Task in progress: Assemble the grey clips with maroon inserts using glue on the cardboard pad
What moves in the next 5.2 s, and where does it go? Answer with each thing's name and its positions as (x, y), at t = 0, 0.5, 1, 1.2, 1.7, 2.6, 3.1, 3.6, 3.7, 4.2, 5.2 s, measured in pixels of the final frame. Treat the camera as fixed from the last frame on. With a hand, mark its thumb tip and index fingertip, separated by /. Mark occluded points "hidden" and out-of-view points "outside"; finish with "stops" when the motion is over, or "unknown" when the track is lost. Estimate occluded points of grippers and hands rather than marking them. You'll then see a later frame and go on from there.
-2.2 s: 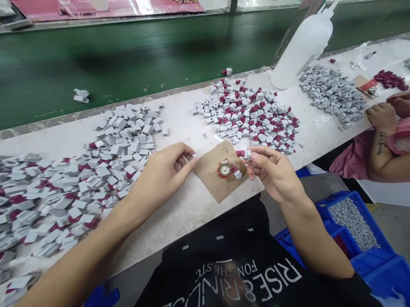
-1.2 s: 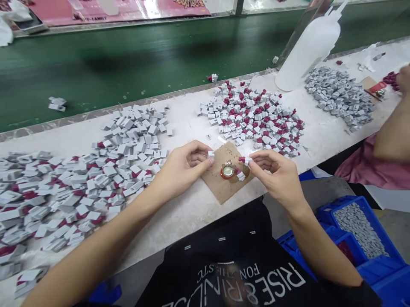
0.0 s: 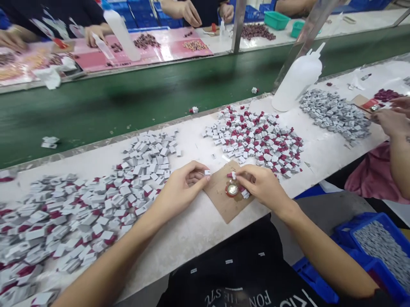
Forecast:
small grey clip: (208, 172) (181, 164) (154, 135) (180, 128) (225, 158) (223, 172) (237, 166) (240, 165) (239, 165) (237, 165) hidden
grey clip with maroon insert: (193, 110) (193, 110) (178, 118) (198, 132) (236, 167) (239, 190) (257, 164) (251, 167) (251, 167) (245, 166) (151, 112)
grey clip with maroon insert: (254, 90) (254, 90) (254, 90) (254, 90) (254, 90) (254, 90) (254, 90) (254, 90) (254, 90) (254, 90) (171, 108)
left hand: (212, 175)/(209, 173) (186, 168)/(183, 166) (160, 132)/(157, 136) (186, 124)/(181, 127) (230, 160)/(226, 160) (229, 178)/(225, 172) (242, 171)/(240, 165) (246, 170)/(244, 164) (246, 170)/(244, 164) (246, 174)/(242, 169) (158, 119)/(150, 117)
right hand: (238, 176)/(235, 178) (192, 114)/(187, 113) (173, 122)/(175, 116) (198, 135)/(196, 134) (241, 171)/(241, 170) (246, 194)/(242, 197) (258, 167)/(260, 161) (254, 169)/(254, 164) (254, 169)/(253, 165) (247, 170)/(246, 167) (165, 113)/(163, 111)

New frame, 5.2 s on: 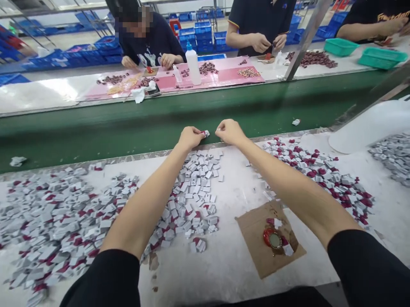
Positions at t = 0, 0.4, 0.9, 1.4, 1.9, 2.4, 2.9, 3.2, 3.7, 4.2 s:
grey clip with maroon insert: (205, 134) (106, 157) stops
grey clip with maroon insert: (219, 129) (262, 131) (306, 210) (321, 257) (322, 261) (327, 267) (317, 272) (320, 274) (348, 286) (379, 273)
small grey clip: hidden hidden hidden hidden hidden hidden hidden (243, 207) (261, 207) (292, 215)
left hand: (207, 138)/(202, 136) (243, 141)/(241, 127) (287, 199)/(287, 181) (217, 207)/(210, 208) (220, 208)/(219, 204) (224, 194)/(223, 191) (245, 214)/(249, 209) (242, 212)/(243, 211) (268, 217)/(264, 208) (310, 230)/(294, 215)
right hand: (215, 134)/(214, 132) (259, 127)/(259, 130) (284, 197)/(286, 188) (317, 247)/(317, 245) (315, 250)/(317, 249) (313, 252)/(313, 248) (299, 254)/(295, 253) (298, 252)/(293, 250) (304, 246)/(300, 243) (311, 222)/(308, 215)

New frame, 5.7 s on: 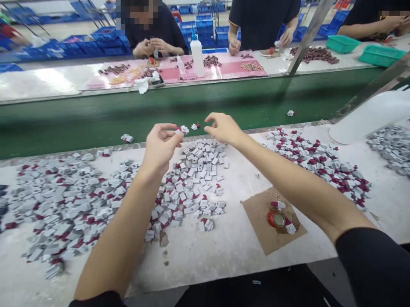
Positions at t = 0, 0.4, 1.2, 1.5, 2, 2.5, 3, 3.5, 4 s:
grey clip with maroon insert: (183, 130) (190, 120) (211, 124) stops
grey clip with maroon insert: (195, 126) (210, 113) (315, 124) (329, 152) (367, 186) (351, 218) (331, 230) (319, 229) (305, 225)
small grey clip: hidden hidden hidden hidden hidden (229, 174) (254, 186) (260, 200) (251, 201)
left hand: (186, 135)/(179, 129) (193, 129)/(187, 123) (219, 144)/(215, 140) (225, 162)/(224, 157) (242, 168)/(241, 170) (230, 178)/(229, 174) (261, 192)/(255, 181) (272, 207)/(264, 198) (253, 203)/(249, 200)
right hand: (206, 130)/(204, 124) (207, 118)/(209, 120) (299, 128)/(298, 126) (324, 157)/(321, 154) (358, 185)/(350, 180) (350, 216)/(340, 209) (326, 228)/(322, 222) (312, 225)/(310, 220) (301, 227)/(297, 223)

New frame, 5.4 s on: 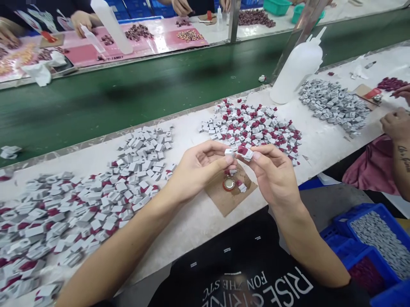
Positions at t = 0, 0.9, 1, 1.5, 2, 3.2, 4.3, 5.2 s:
grey clip with maroon insert: (245, 152) (225, 144) (207, 127) (160, 101) outside stops
grey clip with maroon insert: hidden hidden hidden hidden (229, 140) (243, 180) (237, 185) (249, 164)
small grey clip: hidden hidden hidden hidden hidden hidden (205, 174) (223, 159)
left hand: (238, 158)/(233, 153) (223, 147)/(219, 143) (207, 130)/(203, 129) (169, 95)/(154, 102) (220, 134)/(219, 135) (172, 177)/(169, 176) (205, 177)/(207, 175) (230, 165)/(227, 158)
right hand: (251, 152)/(250, 151) (235, 142)/(234, 139) (244, 137)/(240, 132) (238, 141)/(235, 143) (233, 147)/(231, 150) (248, 182)/(246, 180) (241, 187)/(239, 188) (251, 166)/(252, 165)

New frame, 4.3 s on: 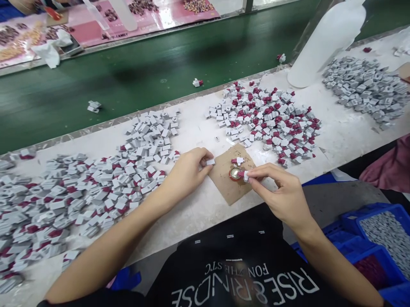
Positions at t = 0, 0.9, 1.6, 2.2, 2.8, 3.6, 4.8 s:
grey clip with maroon insert: (243, 174) (260, 152) (250, 146) (114, 99) (107, 82) outside outside
small grey clip: (210, 162) (231, 146) (240, 146) hidden hidden hidden hidden
grey clip with maroon insert: (197, 83) (197, 83) (197, 83) (197, 83) (172, 70) (292, 138) (270, 100)
left hand: (210, 165)/(213, 163) (238, 152)/(234, 145) (250, 152)/(247, 147) (141, 112)/(138, 107) (137, 98)/(127, 93) (218, 82)/(216, 75) (189, 107)/(192, 101)
right hand: (248, 177)/(246, 177) (261, 155)/(262, 153) (252, 149)/(253, 145) (174, 109)/(167, 101) (165, 75)/(166, 70) (287, 131)/(287, 135) (270, 100)/(270, 103)

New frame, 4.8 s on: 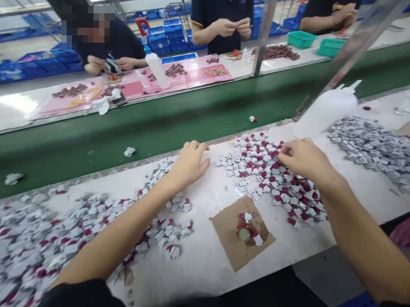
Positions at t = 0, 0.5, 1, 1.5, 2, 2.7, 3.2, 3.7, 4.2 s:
grey clip with maroon insert: (253, 119) (243, 121) (223, 124) (260, 208) (296, 242) (278, 258) (260, 260) (257, 260) (255, 258)
small grey clip: hidden hidden hidden hidden (208, 200) (203, 204) (218, 216) (209, 209) (203, 215)
left hand: (206, 159)/(209, 152) (172, 175)/(174, 170) (188, 170)/(196, 180) (221, 217)/(222, 206) (210, 205)/(215, 193) (208, 207)/(208, 206) (225, 225)/(218, 208) (208, 214)/(216, 210) (205, 219)/(209, 217)
right hand: (280, 156)/(280, 159) (241, 115)/(244, 118) (224, 128)/(224, 126) (262, 196)/(258, 186) (296, 235)/(297, 233) (283, 249)/(279, 248) (264, 250)/(259, 252) (263, 250)/(257, 251) (262, 248)/(255, 250)

